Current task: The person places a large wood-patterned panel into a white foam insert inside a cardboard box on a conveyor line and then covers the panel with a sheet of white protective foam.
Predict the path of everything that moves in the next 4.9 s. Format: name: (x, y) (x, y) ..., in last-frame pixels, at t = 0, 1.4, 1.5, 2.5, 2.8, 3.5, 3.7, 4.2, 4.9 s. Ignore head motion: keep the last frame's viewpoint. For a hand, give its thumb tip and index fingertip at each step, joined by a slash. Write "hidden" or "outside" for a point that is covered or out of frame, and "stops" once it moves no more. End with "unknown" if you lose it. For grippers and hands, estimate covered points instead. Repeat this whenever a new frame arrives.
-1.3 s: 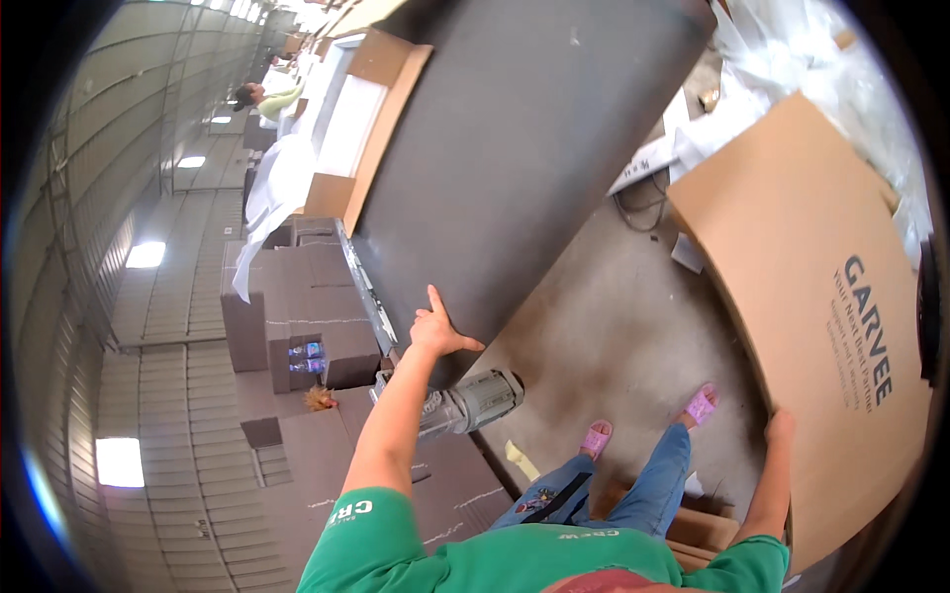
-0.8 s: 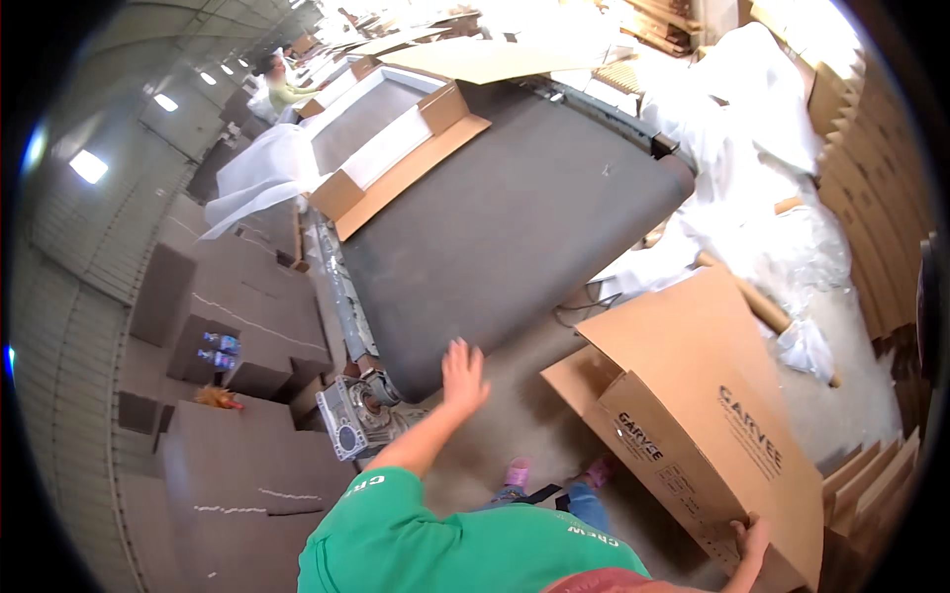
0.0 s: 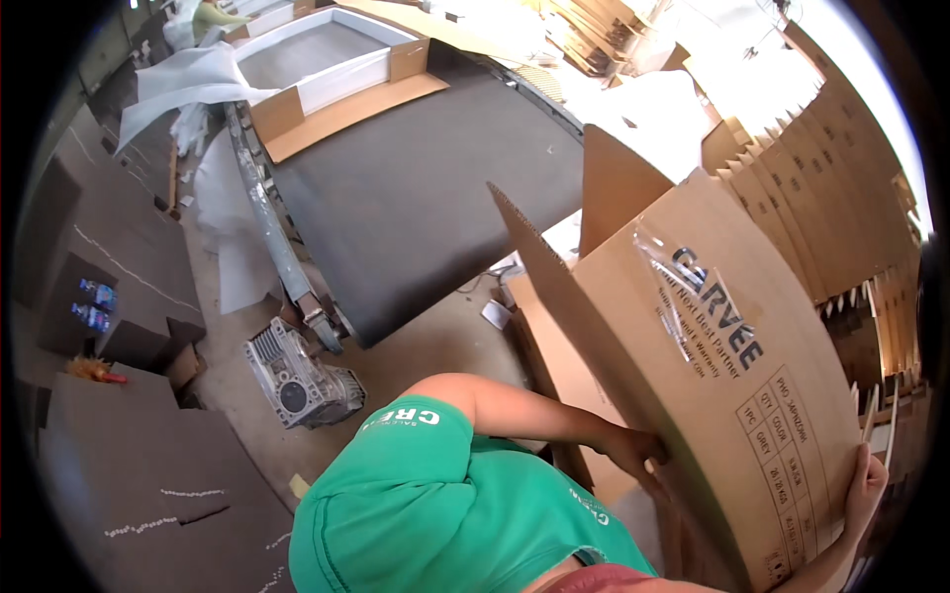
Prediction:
Garvee cardboard box with foam lining: (710, 371) (88, 444) (110, 411) (529, 294) (540, 297) (585, 118) (651, 102) (512, 198) (345, 173)
long white foam strip: hidden hidden hidden hidden hidden (492, 210) (492, 210) (492, 210) (426, 215)
left hand: (654, 498)/(659, 466) (379, 268)/(372, 267) (384, 265)/(376, 267) (358, 241)/(350, 250) (354, 252)/(337, 241) (377, 207)/(356, 226) (383, 213)/(363, 225) (369, 203)/(349, 215) (381, 196)/(372, 191)
right hand: (866, 448)/(860, 480) (419, 320)/(407, 304) (438, 340)/(427, 318) (627, 500)/(613, 497) (665, 508)/(654, 488) (805, 197)/(817, 189) (746, 160)/(770, 158) (518, 278)/(529, 244) (514, 285)/(526, 270)

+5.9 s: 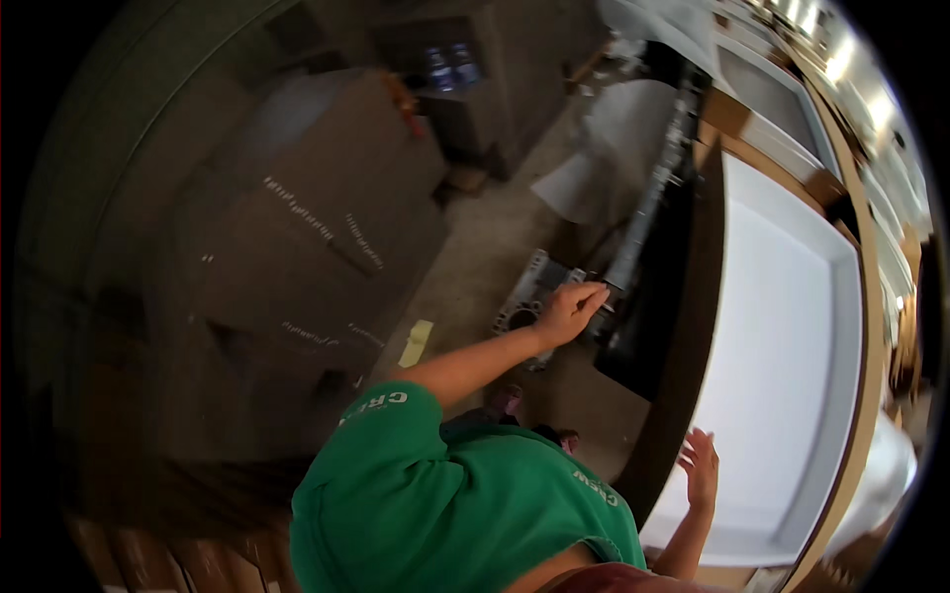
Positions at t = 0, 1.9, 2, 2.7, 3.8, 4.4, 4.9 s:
large wood-patterned panel: (156, 245) (175, 267) (180, 265) (309, 238) (753, 303) (779, 324) (788, 300)
left hand: (600, 297)/(601, 289) (192, 394)/(194, 390) (188, 405)/(201, 396) (184, 371)/(200, 348) (689, 153)/(697, 154) (760, 186)/(760, 190) (740, 271)/(743, 257)
right hand: (712, 435)/(694, 430) (291, 160)/(304, 141) (309, 150)/(333, 144) (455, 127)/(455, 135) (798, 509)/(786, 509) (798, 489)/(792, 490) (725, 409)/(740, 404)

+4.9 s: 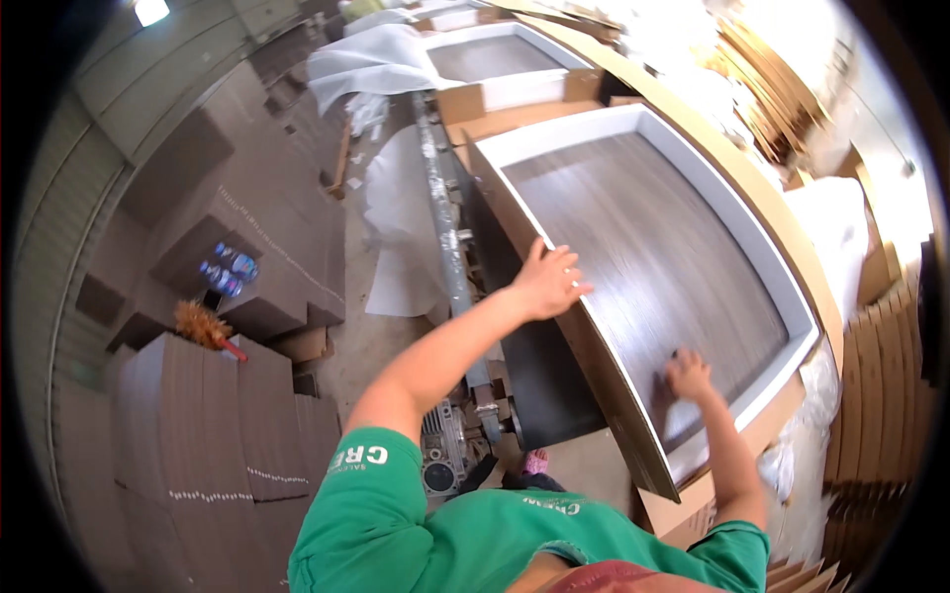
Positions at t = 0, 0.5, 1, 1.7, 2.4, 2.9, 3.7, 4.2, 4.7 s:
Garvee cardboard box with foam lining: (646, 282) (617, 268) (605, 278) (560, 230) stops
thin white protective foam sheet: (401, 230) (401, 230) (401, 230) (401, 230) (401, 230) (401, 230) (380, 238) (371, 238) (366, 227)
left hand: (585, 290)/(580, 271) (398, 446)/(400, 438) (328, 501)/(332, 499) (311, 379)/(312, 376) (361, 320)/(364, 320) (356, 350)/(359, 346) (374, 258)/(375, 259) (336, 224)/(345, 227) (337, 223)/(345, 227)
right hand: (665, 379)/(675, 360) (669, 332)/(664, 339) (556, 356)/(578, 335) (393, 280)/(394, 263) (422, 343)/(426, 347) (456, 317)/(459, 316) (362, 199)/(363, 200) (395, 269)/(419, 269) (378, 226)/(377, 225)

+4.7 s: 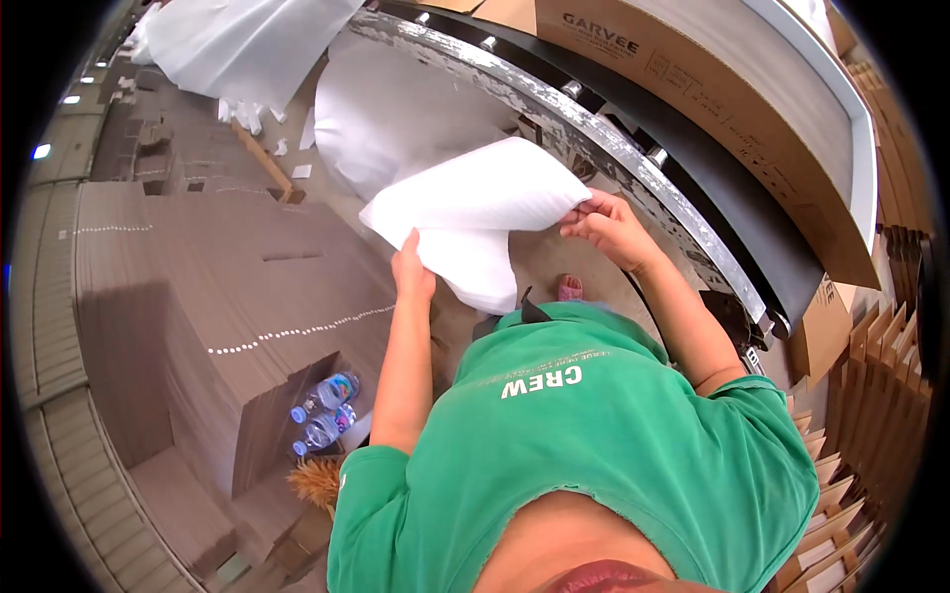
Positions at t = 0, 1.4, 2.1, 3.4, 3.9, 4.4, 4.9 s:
thin white protective foam sheet: (472, 208) (455, 222) (469, 223) (468, 223) (468, 242) (446, 245) (480, 261)
left hand: (415, 231)/(422, 227) (448, 225)/(428, 186) (396, 196)/(405, 193) (344, 225)/(350, 222) (226, 176)/(224, 173) (392, 283)/(400, 259) (262, 163)/(256, 157)
right hand: (577, 209)/(566, 207) (434, 190)/(430, 202) (458, 200)/(454, 206) (680, 183)/(670, 180) (828, 351)/(824, 347) (591, 347)/(600, 338) (774, 336)/(763, 325)

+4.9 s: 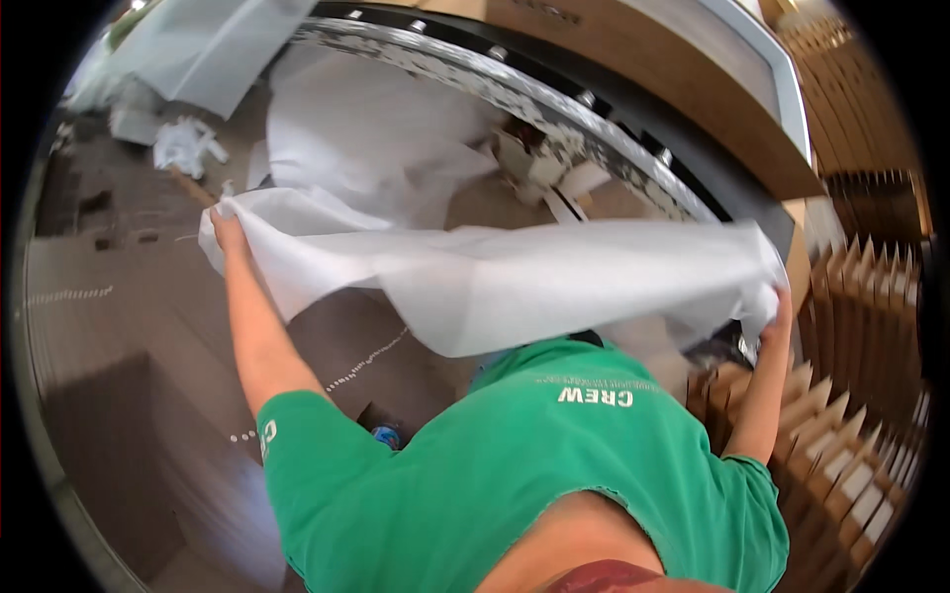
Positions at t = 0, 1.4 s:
thin white protective foam sheet: (490, 282) (624, 210)
left hand: (232, 208)/(222, 202) (478, 122)/(504, 98)
right hand: (773, 285)/(761, 279) (844, 275)/(835, 256)

